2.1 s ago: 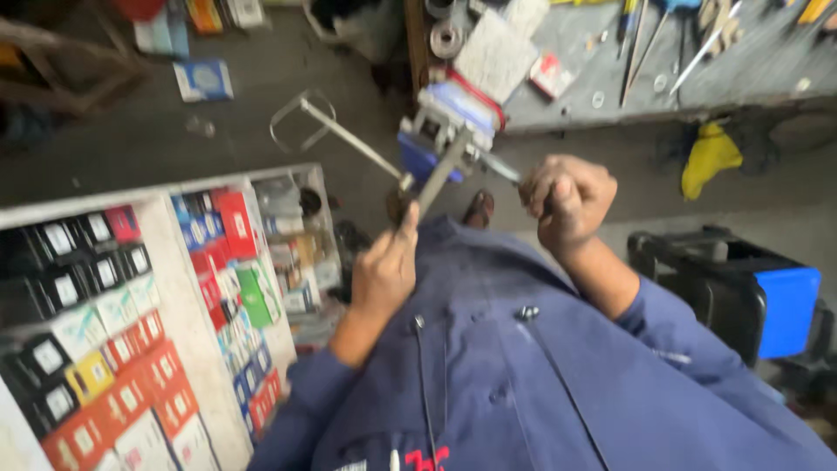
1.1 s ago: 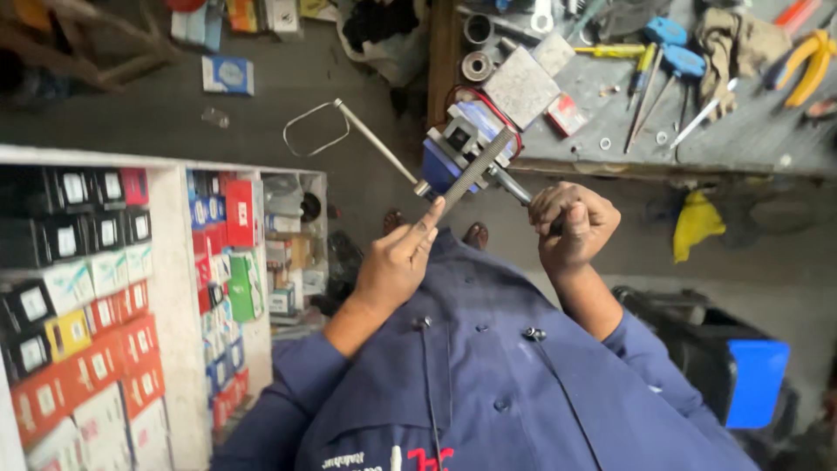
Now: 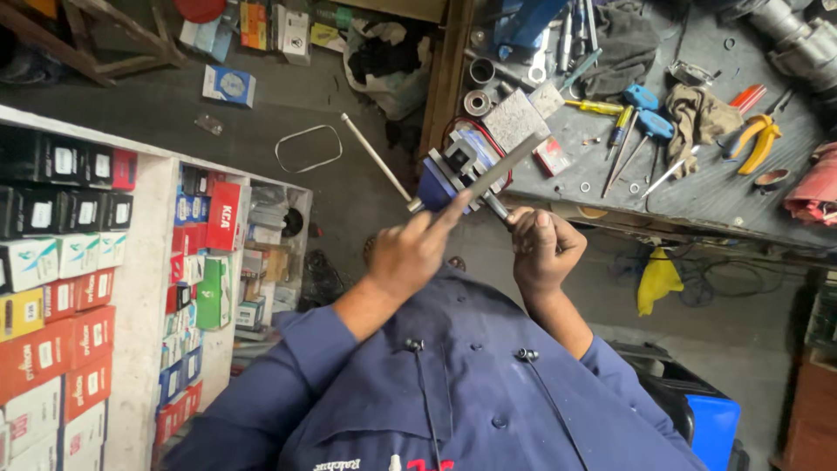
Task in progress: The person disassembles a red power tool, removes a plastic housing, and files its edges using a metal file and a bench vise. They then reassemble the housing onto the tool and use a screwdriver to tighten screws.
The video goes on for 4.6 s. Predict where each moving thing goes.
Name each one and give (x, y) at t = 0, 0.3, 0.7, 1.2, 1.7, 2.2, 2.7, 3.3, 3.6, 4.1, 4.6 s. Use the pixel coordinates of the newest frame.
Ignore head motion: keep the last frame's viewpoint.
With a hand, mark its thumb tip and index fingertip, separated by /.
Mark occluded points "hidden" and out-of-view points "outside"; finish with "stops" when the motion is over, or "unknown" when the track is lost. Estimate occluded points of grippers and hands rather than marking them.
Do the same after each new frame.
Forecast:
flat metal file: (487, 179) (462, 191) (396, 234) (397, 140) (413, 281) (320, 221) (315, 129) (470, 199) (449, 202) (466, 195) (480, 193)
gray plastic handle housing: (489, 196) (488, 195) (488, 199) (488, 198) (509, 179) (482, 204) (479, 194) (499, 215) (503, 211) (495, 210) (488, 209)
steel bench vise handle: (377, 160) (377, 160) (377, 160) (402, 182) (444, 250) (396, 184) (382, 167) (375, 165) stops
left hand: (430, 232)/(456, 199) (423, 229)/(441, 199) (370, 263)/(373, 236) (396, 149)/(407, 141) (415, 270)/(420, 299) (343, 215)/(368, 230) (363, 155)/(379, 143) (403, 240)/(450, 198) (389, 260)/(425, 206) (426, 240)/(455, 198) (436, 245)/(459, 205)
right hand: (546, 215)/(526, 244) (544, 214)/(526, 244) (535, 219)/(525, 247) (531, 225)/(525, 251) (594, 205)/(572, 242) (569, 194)/(561, 228) (575, 199)/(554, 214) (598, 240)/(572, 243) (584, 243)/(553, 250) (563, 218)/(551, 246) (572, 213)/(558, 239)

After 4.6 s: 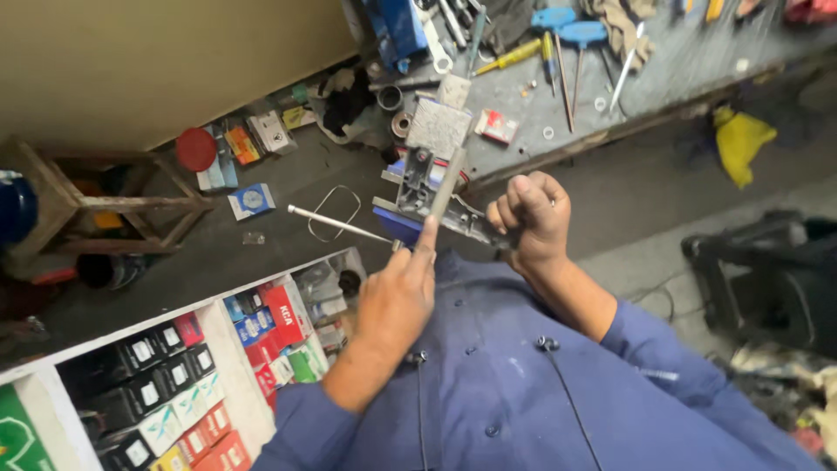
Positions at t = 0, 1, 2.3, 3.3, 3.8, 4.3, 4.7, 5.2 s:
flat metal file: (439, 203) (459, 186) (513, 215) (512, 239) (522, 230) (522, 235) (519, 242) (517, 242)
gray plastic handle housing: (452, 213) (436, 228) (410, 199) (421, 213) (432, 212) stops
steel bench vise handle: (345, 226) (345, 226) (371, 233) (359, 243) (417, 251) (445, 257) (370, 242) (405, 248)
left hand: (427, 267)/(427, 224) (438, 242)/(436, 200) (339, 194)/(343, 176) (375, 276)/(370, 252) (433, 275)/(426, 274) (463, 309)/(442, 302) (344, 276)/(344, 277) (374, 222)/(390, 214)
right hand: (528, 175)/(533, 203) (476, 202)/(471, 188) (476, 219)/(476, 212) (492, 212)/(489, 229) (499, 205)/(496, 225) (500, 209)/(485, 217) (489, 219)/(474, 218) (488, 219)/(475, 219)

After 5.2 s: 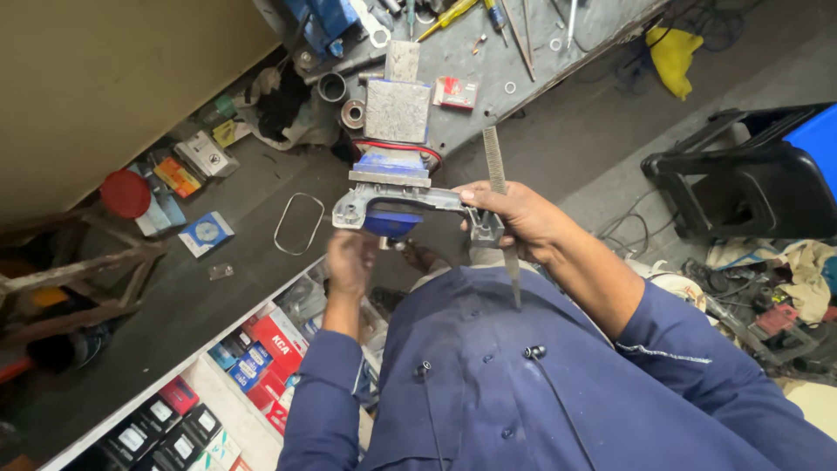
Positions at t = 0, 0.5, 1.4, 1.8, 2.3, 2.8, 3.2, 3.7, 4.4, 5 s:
flat metal file: (502, 209) (500, 208) (512, 198) (579, 162) (497, 207) (457, 189) (447, 175) (439, 184) (438, 209) (445, 150)
steel bench vise handle: (385, 243) (418, 244) (419, 256) (429, 261) (383, 243) stops
left hand: (344, 225)/(359, 212) (470, 282)/(481, 252) (473, 277)/(466, 236) (477, 272)/(453, 244) (454, 263)/(458, 243) (448, 253)/(439, 200) (460, 230)/(442, 180) (448, 248)/(432, 193) (447, 275)/(429, 226) (454, 229)/(440, 176)
right hand: (467, 193)/(453, 196) (468, 190)/(473, 211) (491, 164)/(478, 194) (594, 137)/(563, 135) (492, 204)/(500, 179) (445, 97)/(435, 83) (404, 103)/(408, 97) (533, 160)/(491, 175) (527, 153)/(483, 173) (542, 165)/(507, 153)

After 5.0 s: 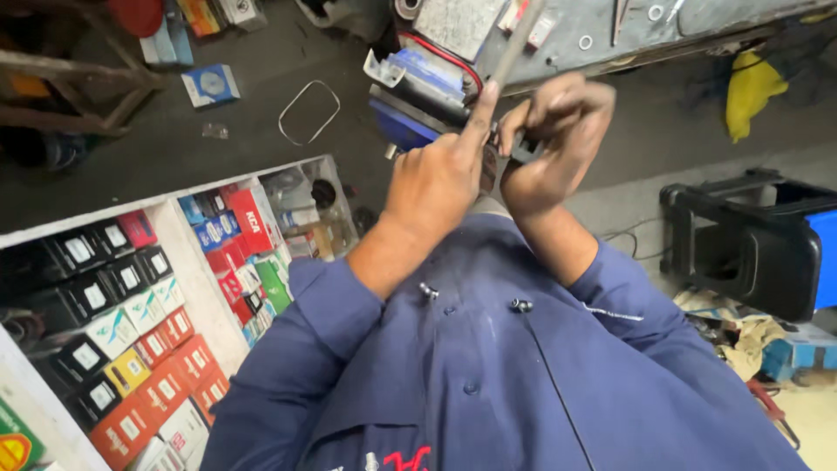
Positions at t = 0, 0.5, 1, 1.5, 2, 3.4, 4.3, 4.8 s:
flat metal file: (497, 79) (474, 136) (478, 106) (468, 119) (456, 155) (449, 166) (449, 156) (467, 121)
gray plastic handle housing: (438, 107) (449, 101) (446, 104) (445, 103) (445, 101) (447, 100) (444, 96) (437, 89)
left hand: (470, 168)/(480, 105) (465, 177)/(474, 119) (461, 170)/(465, 118) (457, 180)/(459, 129) (443, 189)/(452, 141) (449, 189)/(459, 135) (455, 189)/(459, 133) (467, 156)/(478, 107)
right hand: (594, 130)/(561, 106) (594, 132)/(586, 92) (578, 164)/(571, 102) (568, 218)/(554, 110) (570, 227)/(568, 99) (554, 275)/(561, 142) (553, 273)/(560, 135) (553, 259)/(564, 118)

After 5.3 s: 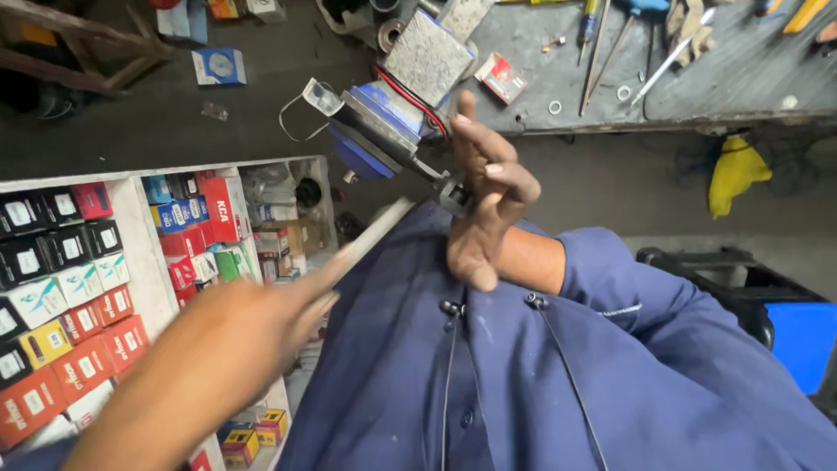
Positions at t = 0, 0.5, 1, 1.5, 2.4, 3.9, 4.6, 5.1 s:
flat metal file: (343, 262) (279, 239) (342, 201) (463, 136) (336, 147) (472, 220) (635, 176) outside
gray plastic handle housing: (390, 144) (399, 145) (405, 143) (438, 130) (418, 145) (506, 309) (768, 309) outside
steel bench vise handle: (351, 177) (351, 177) (351, 177) (353, 169) (356, 157) (361, 194) hidden hidden
left hand: (313, 318)/(336, 260) (305, 221)/(327, 235) (350, 191)/(353, 163) (427, 161)/(438, 137) (340, 136)/(360, 119) (505, 275)/(502, 256) (720, 187)/(711, 188) (731, 11)/outside
right hand: (482, 275)/(493, 162) (462, 230)/(438, 152) (481, 160)/(454, 149) (465, 154)/(468, 157) (487, 203)/(460, 147) (544, 308)/(529, 317) (762, 350)/(804, 355) outside

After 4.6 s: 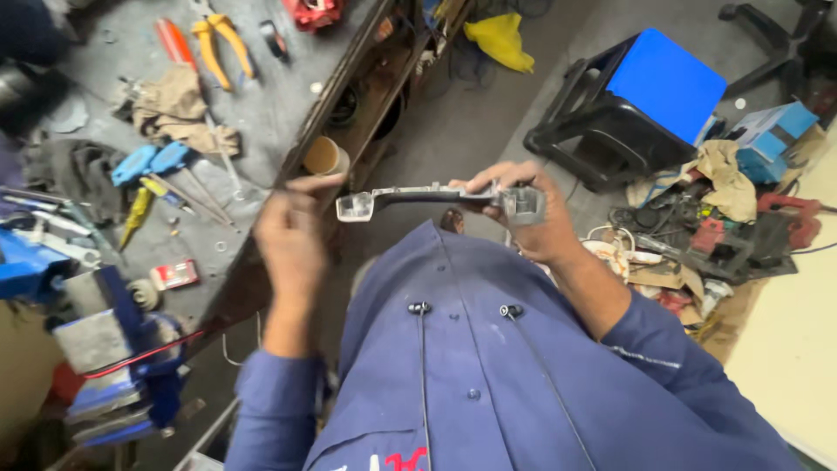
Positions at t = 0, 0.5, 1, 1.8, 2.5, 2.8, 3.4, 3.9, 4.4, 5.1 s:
flat metal file: (298, 220) (126, 135) (138, 154) (138, 154) (138, 154) (138, 154) (137, 170) outside outside outside
gray plastic handle housing: (438, 196) (450, 52) outside outside (295, 58) (342, 50) outside outside outside outside
left hand: (305, 190)/(319, 186) (203, 110)/(170, 85) outside outside (324, 79)/(270, 69) (309, 101)/(286, 83) (170, 204)/(146, 206) outside outside outside
right hand: (482, 212)/(497, 188) (497, 73)/(511, 40) outside outside (358, 40)/(317, 38) (358, 86)/(339, 86) outside outside outside outside

